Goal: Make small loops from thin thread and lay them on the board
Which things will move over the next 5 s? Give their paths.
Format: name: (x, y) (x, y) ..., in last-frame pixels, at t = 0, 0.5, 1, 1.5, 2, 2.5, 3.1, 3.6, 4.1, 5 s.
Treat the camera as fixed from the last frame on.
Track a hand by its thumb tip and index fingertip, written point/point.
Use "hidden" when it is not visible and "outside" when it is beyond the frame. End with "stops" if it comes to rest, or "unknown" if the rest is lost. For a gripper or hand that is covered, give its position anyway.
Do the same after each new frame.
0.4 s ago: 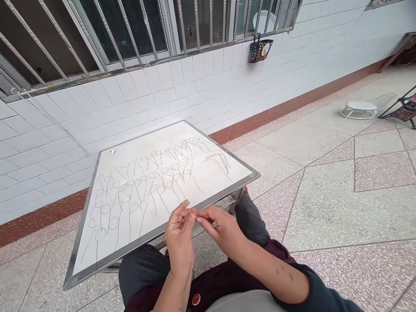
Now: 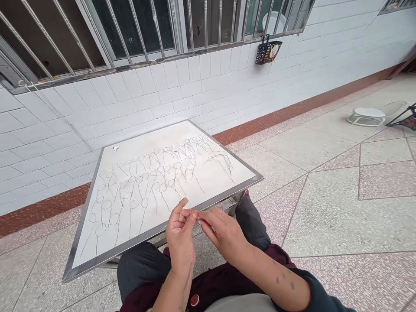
thin thread: (197, 216) (197, 210) (194, 217) (194, 217) (194, 218) (192, 219) (189, 221) stops
left hand: (194, 212)/(186, 199) (190, 214)/(179, 195) (194, 218)/(188, 199) (192, 216)/(186, 202) (192, 217)/(186, 202) (190, 218)/(185, 204) (185, 219)/(182, 206) (185, 219)/(182, 206) (181, 217)/(177, 205) (172, 213)/(165, 201)
right hand: (202, 222)/(196, 219) (206, 214)/(200, 212) (203, 222)/(195, 221) (199, 224)/(195, 226) (201, 224)/(195, 223) (203, 227)/(192, 221) (201, 229)/(191, 224) (201, 229)/(192, 226) (204, 230)/(195, 228) (210, 232)/(202, 232)

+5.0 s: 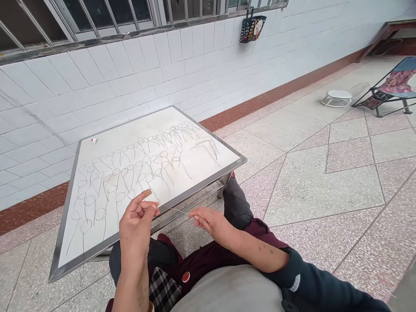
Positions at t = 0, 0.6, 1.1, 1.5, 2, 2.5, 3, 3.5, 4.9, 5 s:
left hand: (156, 202)/(149, 192) (166, 203)/(159, 191) (175, 204)/(168, 193) (177, 205)/(170, 192) (178, 205)/(169, 192) (181, 205)/(170, 193) (180, 205)/(171, 193) (177, 206)/(171, 195) (151, 202)/(144, 195) (150, 202)/(143, 195)
right hand: (197, 216)/(189, 217) (186, 214)/(182, 206) (190, 213)/(181, 206) (189, 211)/(183, 209) (189, 212)/(186, 211) (188, 212)/(183, 210) (187, 211)/(183, 210) (185, 217)/(179, 211) (198, 215)/(196, 220) (198, 216)/(198, 222)

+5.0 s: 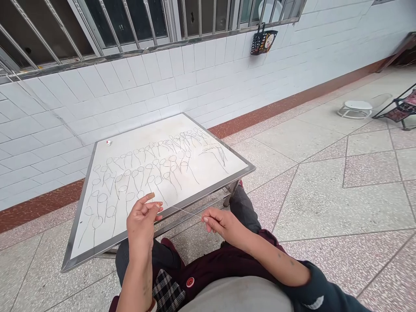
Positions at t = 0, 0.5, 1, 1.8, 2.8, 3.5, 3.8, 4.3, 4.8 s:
thin thread: (183, 210) (185, 213) (208, 192) (219, 165) (189, 175) (190, 172) (190, 171) stops
thin thread: hidden hidden hidden hidden hidden (192, 157) (183, 163) (183, 206) (192, 220)
left hand: (160, 201)/(154, 195) (161, 203)/(155, 197) (170, 204)/(164, 195) (194, 242)/(194, 236) unknown
right hand: (205, 219)/(205, 225) (206, 220)/(208, 227) (224, 188)/(223, 193) (224, 167)/(225, 168) (190, 170)/(191, 170) (189, 157)/(189, 159) (182, 161)/(183, 166) (185, 207)/(189, 213) (189, 198)/(183, 193)

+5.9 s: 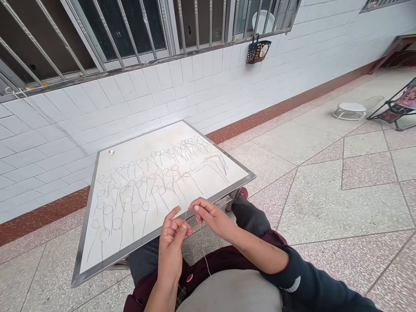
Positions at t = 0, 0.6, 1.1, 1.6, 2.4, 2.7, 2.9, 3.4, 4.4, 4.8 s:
thin thread: (200, 231) (198, 228) (203, 234) (215, 209) (206, 221) (204, 217) (200, 214) (206, 204) (208, 230) (209, 229)
left hand: (185, 222)/(180, 208) (193, 233)/(195, 216) (195, 246)/(196, 221) (173, 237)/(175, 219) (193, 225)/(188, 207) (191, 222)/(186, 207) (186, 221)/(182, 206) (173, 215)/(167, 199) (195, 209)/(199, 192) (196, 209)/(201, 191)
right hand: (195, 207)/(190, 211) (202, 224)/(196, 229) (208, 230)/(201, 236) (216, 207)/(210, 211) (207, 219)/(201, 214) (203, 217)/(201, 217) (202, 214)/(200, 215) (210, 202)/(209, 205) (210, 211)/(206, 210) (209, 213)/(203, 212)

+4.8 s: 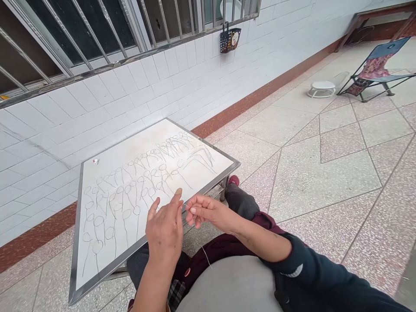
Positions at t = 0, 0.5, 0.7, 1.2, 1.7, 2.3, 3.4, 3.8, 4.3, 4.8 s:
thin thread: (193, 225) (191, 224) (191, 223) (192, 229) (193, 231) (199, 231) (187, 230) (179, 231) (167, 256) (156, 234)
left hand: (179, 208)/(182, 190) (182, 207)/(183, 189) (181, 208)/(184, 190) (180, 206)/(182, 190) (179, 207)/(181, 190) (167, 214)/(155, 197) (174, 218)/(167, 204) (172, 220)/(162, 206) (143, 224)/(130, 211) (150, 225)/(136, 212)
right hand: (191, 209)/(187, 210) (191, 210)/(189, 210) (190, 211)/(189, 211) (191, 214)/(186, 215) (189, 216)/(185, 218) (192, 212)/(189, 215) (182, 231)/(182, 229) (180, 236)/(184, 236) (187, 267)/(189, 269) (163, 237)/(162, 238)

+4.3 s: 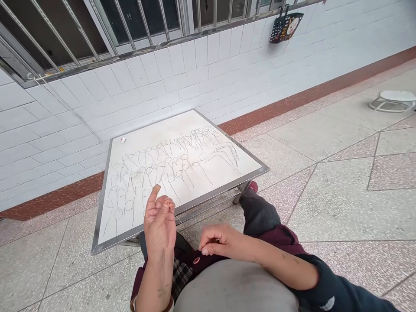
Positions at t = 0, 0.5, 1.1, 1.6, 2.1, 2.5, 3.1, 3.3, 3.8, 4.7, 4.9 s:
thin thread: (187, 236) (180, 213) (182, 214) (184, 213) (184, 213) (184, 212) (183, 223) (180, 226) (190, 231) (195, 208) (197, 219)
left hand: (169, 201)/(157, 186) (176, 203)/(164, 189) (181, 208)/(168, 192) (179, 207)/(168, 195) (179, 208)/(168, 196) (179, 208)/(167, 196) (171, 205)/(162, 192) (167, 206)/(157, 193) (181, 206)/(169, 189) (187, 201)/(177, 187) (192, 204)/(184, 189)
right hand: (204, 252)/(204, 254) (185, 217)/(183, 218) (186, 218)/(188, 222) (191, 219)/(187, 222) (192, 219)/(189, 223) (192, 219)/(190, 222) (189, 234)/(192, 236) (190, 246)/(194, 248) (212, 281)/(194, 249) (196, 201)/(192, 198) (190, 201)/(188, 202)

